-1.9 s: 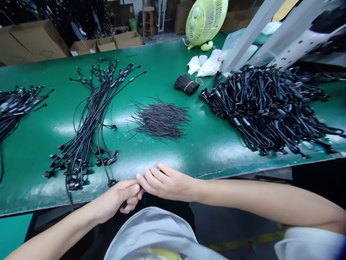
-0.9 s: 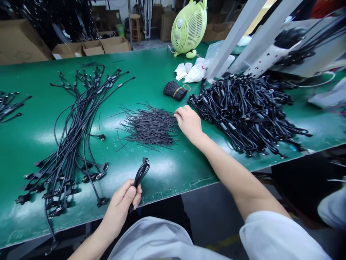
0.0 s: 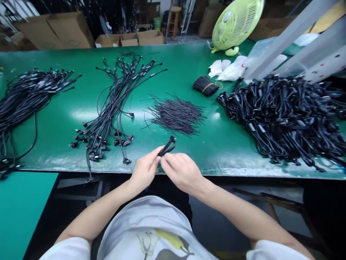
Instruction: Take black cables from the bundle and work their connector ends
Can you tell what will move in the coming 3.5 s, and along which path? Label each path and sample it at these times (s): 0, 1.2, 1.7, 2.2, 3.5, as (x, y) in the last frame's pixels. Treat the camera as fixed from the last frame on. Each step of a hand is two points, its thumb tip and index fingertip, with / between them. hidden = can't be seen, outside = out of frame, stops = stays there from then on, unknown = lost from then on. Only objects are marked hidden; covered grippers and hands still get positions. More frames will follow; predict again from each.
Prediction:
black cable with connectors: (161, 154) (149, 150) (145, 153) (141, 157) hidden
thin black twist tie: (162, 157) (151, 151) (147, 156) (142, 161) hidden
left hand: (160, 156)/(164, 149) (148, 155)/(158, 153) (145, 148)/(155, 153) (150, 170)/(149, 156) (149, 164)/(152, 159)
right hand: (165, 164)/(160, 162) (152, 157)/(155, 164) unknown

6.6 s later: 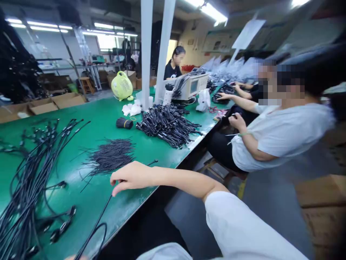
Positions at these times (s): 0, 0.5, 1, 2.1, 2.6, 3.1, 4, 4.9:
black cable with connectors: (95, 230) (94, 214) (96, 231) hidden hidden (122, 251) (114, 212) (104, 207)
right hand: (110, 197)/(115, 188) (123, 247)/(128, 243) (103, 210)/(109, 218) unknown

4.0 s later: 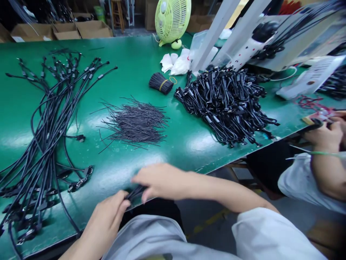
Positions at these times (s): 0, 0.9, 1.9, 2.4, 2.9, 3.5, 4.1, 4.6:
black cable with connectors: (133, 194) (123, 187) (141, 175) (116, 195) (124, 206) (140, 184) hidden hidden
thin black twist tie: hidden (126, 184) hidden hidden hidden (140, 187) hidden hidden
left hand: (127, 199)/(126, 208) (121, 191)/(127, 182) unknown
right hand: (140, 180)/(142, 173) (135, 176)/(132, 178) (125, 196)/(125, 194) (118, 193)/(120, 192) (129, 200)/(133, 198) (141, 184)/(144, 192) (232, 92)/(225, 93) (220, 89)/(219, 87)

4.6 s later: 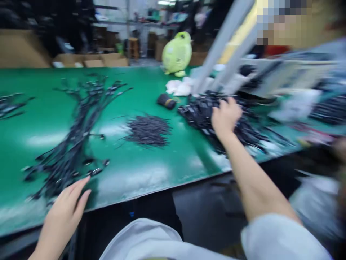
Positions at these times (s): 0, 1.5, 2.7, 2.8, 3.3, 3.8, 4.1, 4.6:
black cable with connectors: hidden (78, 174) (51, 178) (66, 184) (107, 187) (119, 198) (121, 194) (124, 210)
right hand: (209, 108)/(209, 107) (129, 170)/(132, 173) (154, 164)/(152, 163) (145, 190)/(149, 191) (121, 177)/(122, 184) (105, 210)/(110, 196) (108, 200)/(113, 180) (127, 184)/(129, 196)

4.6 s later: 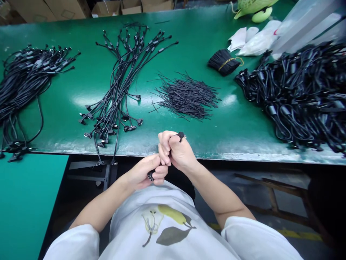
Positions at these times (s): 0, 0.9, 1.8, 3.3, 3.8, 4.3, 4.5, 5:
black cable with connectors: (162, 159) (165, 161) (167, 143) (175, 138) (168, 122) (168, 127) (152, 153) (161, 141)
thin black twist tie: hidden hidden hidden hidden hidden (170, 126) (153, 154) (162, 139)
left hand: (163, 156)/(167, 165) (167, 160)/(161, 171) (161, 143)/(159, 151) unknown
right hand: (174, 136)/(167, 150) (173, 160)/(169, 156) (180, 132)/(180, 135) (157, 152)/(166, 152) unknown

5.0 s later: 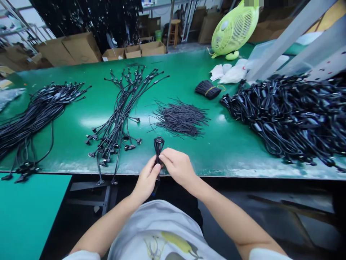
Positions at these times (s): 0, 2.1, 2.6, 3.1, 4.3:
black cable with connectors: hidden hidden (120, 117) (111, 104) (81, 125)
right hand: (160, 156)/(163, 165) (203, 125)/(197, 122) (128, 117)/(125, 119) (113, 89)/(110, 92) (118, 69)/(121, 72)

